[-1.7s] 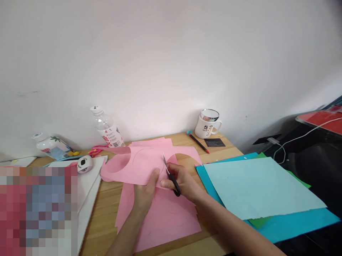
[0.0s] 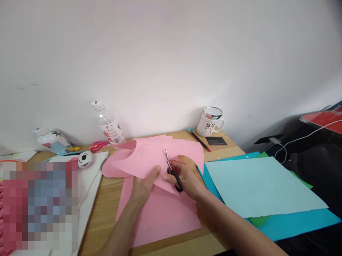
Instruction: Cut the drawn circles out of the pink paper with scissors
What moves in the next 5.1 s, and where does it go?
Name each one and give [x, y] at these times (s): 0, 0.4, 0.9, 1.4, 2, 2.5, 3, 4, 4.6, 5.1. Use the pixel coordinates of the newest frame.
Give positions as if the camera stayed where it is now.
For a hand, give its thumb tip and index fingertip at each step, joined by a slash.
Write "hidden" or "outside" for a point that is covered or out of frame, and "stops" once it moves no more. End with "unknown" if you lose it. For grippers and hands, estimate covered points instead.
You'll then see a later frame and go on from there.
black-handled scissors: [171, 171] [171, 171] [171, 171] [170, 171] [170, 170] [169, 171] [169, 171] [192, 180] [180, 158] [156, 179]
left hand: [161, 167]/[156, 159] [159, 166]/[155, 158] [160, 167]/[156, 159] [159, 166]/[155, 155] [156, 166]/[155, 157] [157, 166]/[154, 156] [154, 167]/[153, 158] [152, 171]/[151, 167] [154, 172]/[153, 155] unknown
right hand: [161, 179]/[172, 176] [160, 178]/[171, 176] [161, 178]/[173, 175] [160, 177]/[171, 177] [160, 176]/[169, 180] [160, 176]/[167, 180] [161, 176]/[167, 181] [189, 183]/[181, 186] [179, 149]/[174, 152] [149, 176]/[145, 182]

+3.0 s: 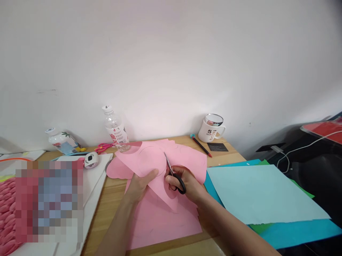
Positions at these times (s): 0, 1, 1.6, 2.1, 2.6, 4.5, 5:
black-handled scissors: [173, 174] [194, 182] [184, 160] [161, 179] [168, 185] [168, 175] [167, 174]
pink paper sheet with drawn circles: [157, 161] [158, 167] [160, 164] [155, 161] [150, 158] hidden hidden
left hand: [159, 169]/[157, 160] [156, 172]/[155, 169] [158, 174]/[157, 157] unknown
right hand: [165, 177]/[170, 182] [192, 184]/[184, 188] [183, 152]/[178, 155] [156, 175]/[151, 181] [162, 187]/[156, 192] [158, 178]/[163, 179] [159, 177]/[165, 180]

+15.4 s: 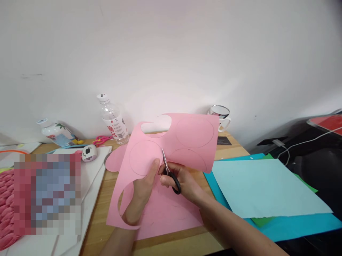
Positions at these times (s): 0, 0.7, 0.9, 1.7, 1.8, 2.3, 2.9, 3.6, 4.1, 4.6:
pink paper sheet with drawn circles: [161, 147] [166, 145] [167, 145] [168, 145] [168, 145] [167, 146] [169, 148] stops
right hand: [159, 179]/[165, 179] [161, 181]/[166, 177] [160, 180]/[166, 177] [158, 177]/[168, 178] [158, 176]/[167, 177] [157, 177]/[167, 179] [159, 181]/[166, 176] [157, 187]/[166, 179] [156, 183]/[166, 177] [158, 181]/[168, 177]

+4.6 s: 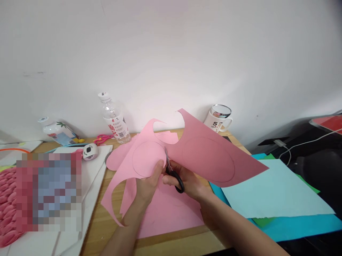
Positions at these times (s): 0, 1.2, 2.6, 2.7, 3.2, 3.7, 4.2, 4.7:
black-handled scissors: [172, 171] [170, 171] [192, 194] [188, 203] [172, 184] [167, 170] [169, 171] [170, 171]
pink paper sheet with drawn circles: [170, 149] [171, 152] [95, 178] [90, 169] [146, 161] [143, 157] stops
pink paper offcut: hidden hidden [205, 131] [202, 146] [197, 153] stops
left hand: [161, 161]/[157, 157] [157, 160]/[153, 156] [163, 178]/[149, 189] [166, 174]/[161, 208] [161, 169]/[158, 165] [159, 162]/[158, 165] [158, 164]/[153, 160] [160, 164]/[157, 161]
right hand: [159, 180]/[169, 176] [162, 180]/[167, 180] [234, 208]/[185, 219] [204, 218]/[180, 222] [166, 184]/[167, 188] [160, 179]/[163, 178] [163, 180]/[165, 177] [162, 180]/[166, 179]

